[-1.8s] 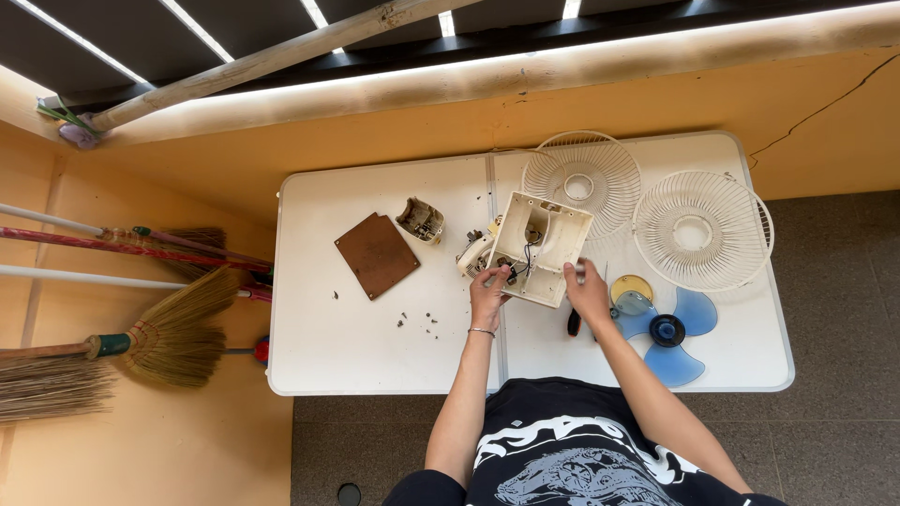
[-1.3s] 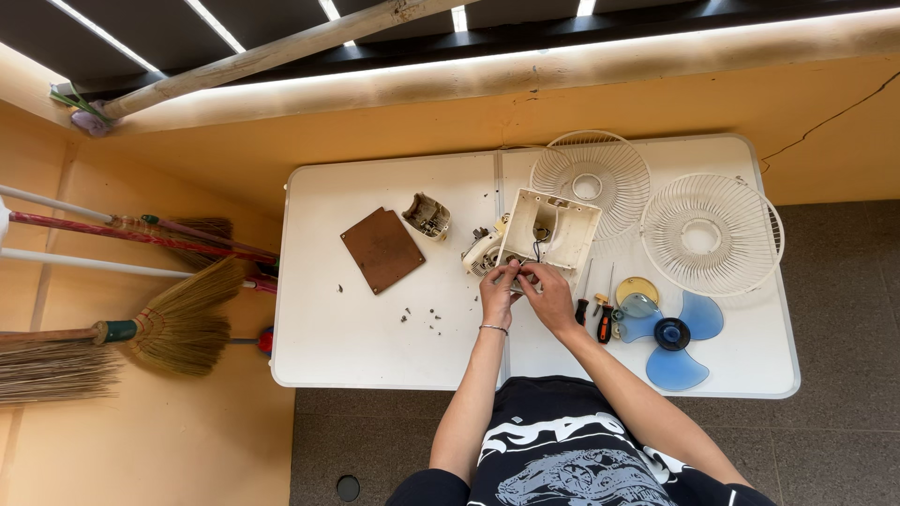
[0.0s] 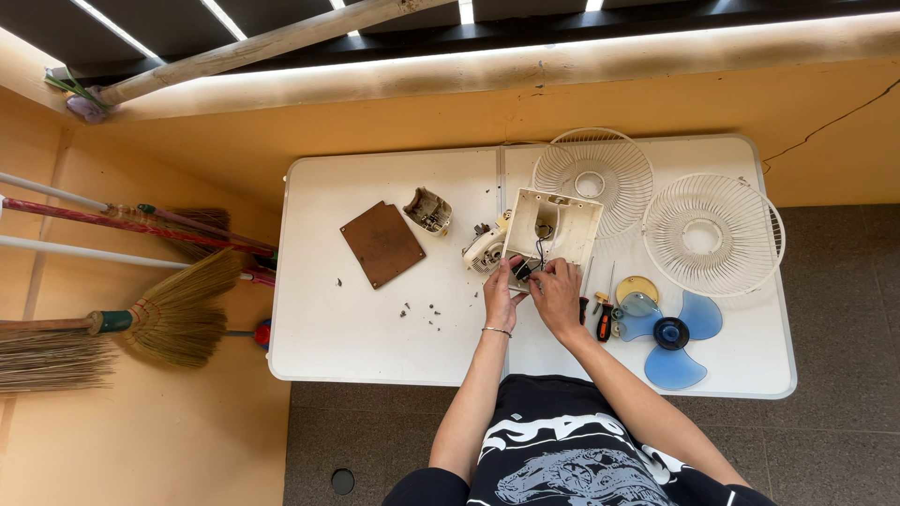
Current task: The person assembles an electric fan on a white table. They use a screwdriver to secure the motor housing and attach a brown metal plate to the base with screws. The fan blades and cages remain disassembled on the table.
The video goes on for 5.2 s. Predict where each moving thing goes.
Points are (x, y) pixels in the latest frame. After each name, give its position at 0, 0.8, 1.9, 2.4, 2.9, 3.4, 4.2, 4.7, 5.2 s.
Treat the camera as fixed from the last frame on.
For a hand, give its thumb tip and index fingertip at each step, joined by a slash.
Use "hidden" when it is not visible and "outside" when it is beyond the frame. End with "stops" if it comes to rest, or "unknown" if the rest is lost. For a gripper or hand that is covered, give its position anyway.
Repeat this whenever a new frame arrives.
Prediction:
left hand: (503, 261)/(520, 260) (505, 262)/(525, 263) (502, 260)/(522, 259) (501, 263)/(520, 262) (509, 273)/(500, 273) (528, 268)/(521, 255) stops
right hand: (531, 284)/(532, 279) (530, 286)/(533, 282) (533, 284)/(534, 280) (530, 284)/(533, 282) (530, 283)/(536, 283) (539, 285)/(543, 287) (585, 280)/(574, 286) (491, 316)/(475, 297) (499, 318)/(488, 302)

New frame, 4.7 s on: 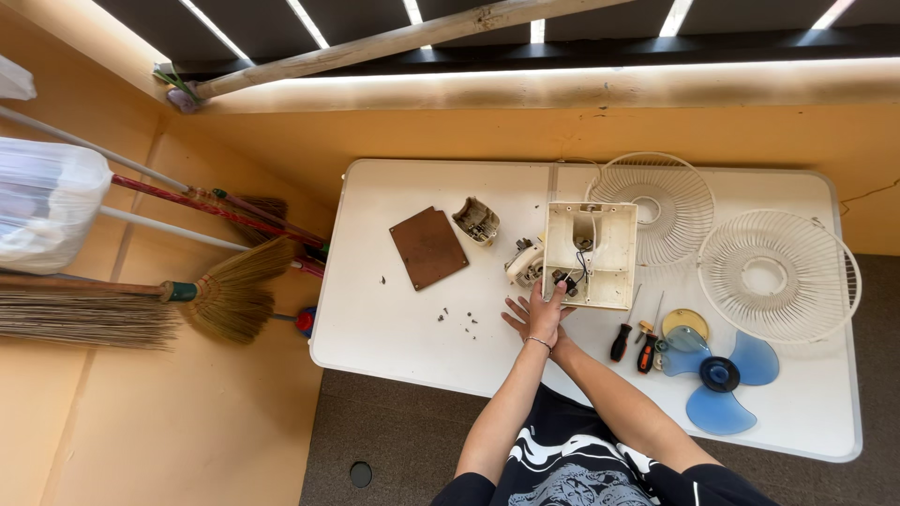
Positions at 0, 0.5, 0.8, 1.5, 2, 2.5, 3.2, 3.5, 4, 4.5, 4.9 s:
left hand: (561, 283)/(548, 275) (559, 284)/(551, 275) (558, 285)/(547, 275) (560, 288)/(552, 279) (564, 294)/(556, 287) stops
right hand: (521, 333)/(506, 311) (528, 336)/(519, 318) (525, 333)/(519, 319) (576, 334)/(577, 326) (567, 285)/(570, 279) (559, 289)/(561, 285) stops

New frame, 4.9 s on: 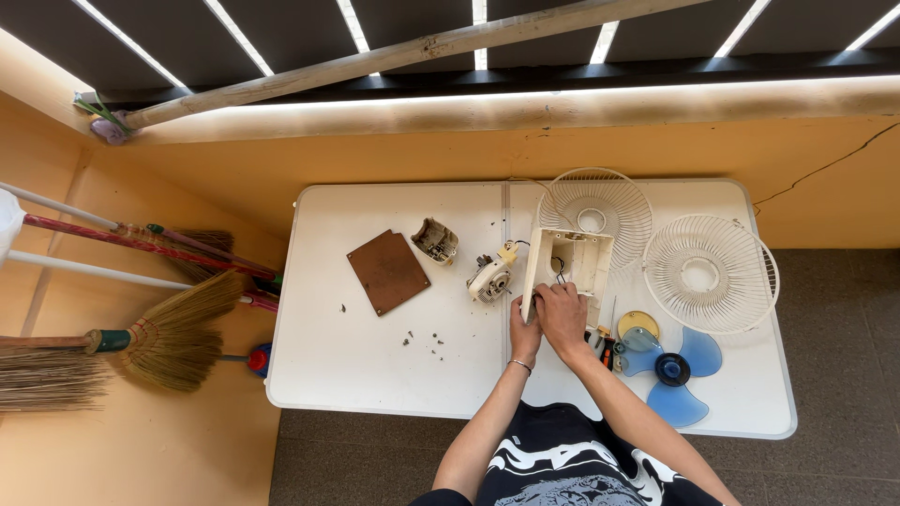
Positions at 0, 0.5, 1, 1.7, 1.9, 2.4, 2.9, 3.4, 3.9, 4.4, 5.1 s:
long screwdriver with black and orange handle: (582, 345) (582, 345) (582, 345) (617, 337) (642, 338) (622, 361) (616, 354) (614, 348) (603, 338) (598, 348) (599, 354)
right hand: (539, 298)/(539, 294) (535, 295)/(540, 296) (596, 334)/(605, 331) (591, 333)/(589, 348) (621, 341)/(617, 339) (591, 367)/(592, 352) (589, 368)/(590, 352) (585, 366)/(586, 346) (574, 362)/(588, 354) (586, 373)/(602, 362) (586, 375)/(596, 372)

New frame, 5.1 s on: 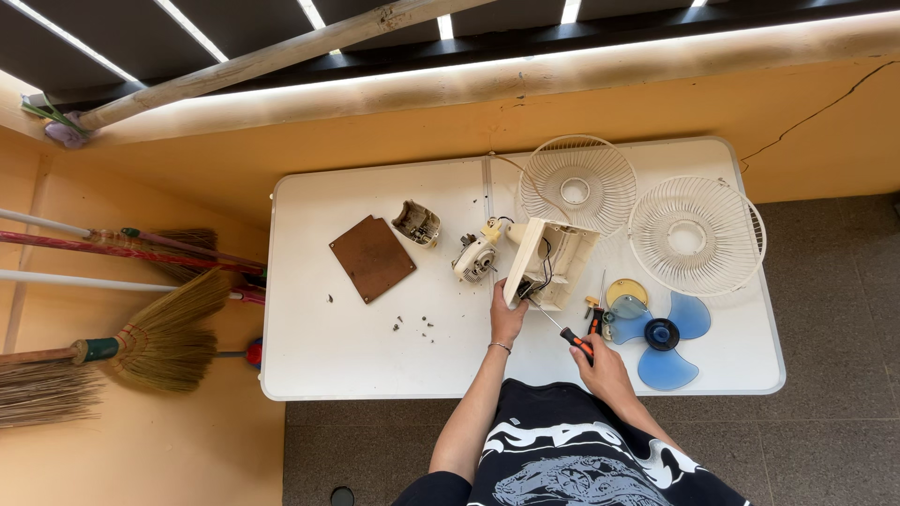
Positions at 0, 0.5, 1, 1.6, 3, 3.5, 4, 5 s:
right hand: (574, 349)/(584, 345) (573, 349)/(586, 346) (572, 348)/(583, 348) (576, 339)/(586, 346) (578, 325)/(567, 347) (563, 327)/(565, 343) (562, 337)/(570, 336) (560, 327)/(550, 338)

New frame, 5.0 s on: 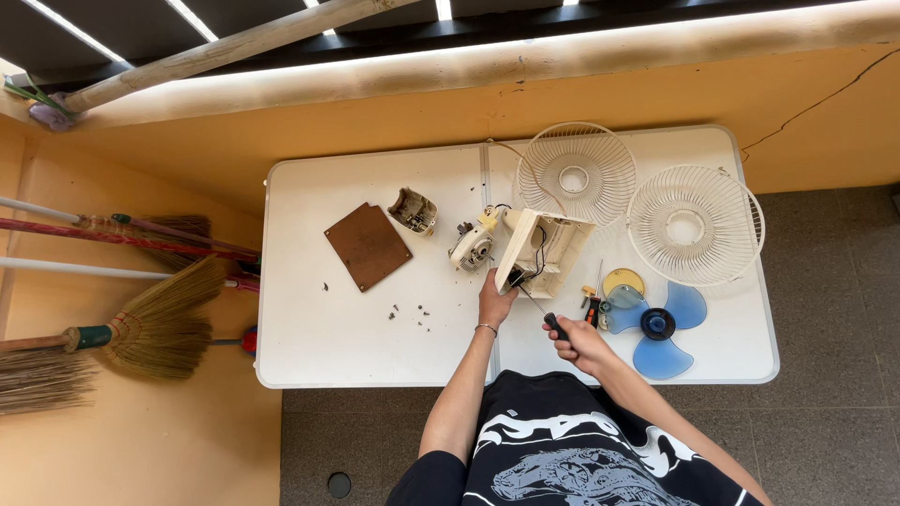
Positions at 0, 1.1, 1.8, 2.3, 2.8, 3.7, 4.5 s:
right hand: (558, 317)/(548, 329) (552, 322)/(554, 329) (554, 316)/(543, 325) (557, 329)/(562, 322) (554, 320)/(549, 330) (553, 317)/(543, 318) (542, 316)/(542, 304)

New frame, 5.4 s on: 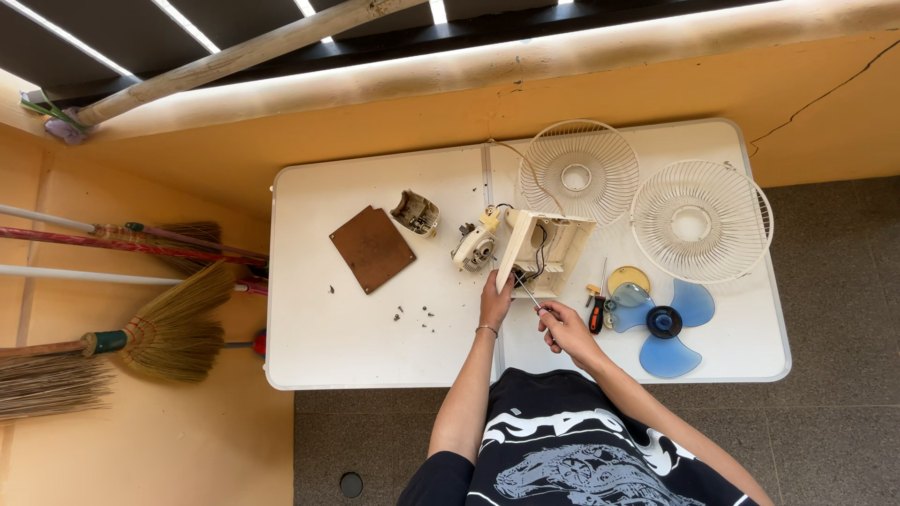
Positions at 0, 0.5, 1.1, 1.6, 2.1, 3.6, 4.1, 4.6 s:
long screwdriver with black and orange handle: (543, 312) (548, 305) (550, 311) (561, 310) (562, 305) (560, 300) (557, 300) (554, 294)
left hand: (513, 274)/(511, 275) (514, 274)/(511, 272) (515, 273)/(509, 270) (518, 270)/(508, 265) (519, 272)/(508, 269) (519, 273)/(507, 246) (526, 277)/(532, 266) (524, 276)/(531, 262)
right hand: (541, 313)/(534, 313) (539, 301)/(548, 306) (539, 294)/(545, 305) (538, 289)/(547, 296) (542, 286)/(543, 296) (539, 277)/(536, 287) (550, 284)/(551, 286) (567, 316)/(571, 296)

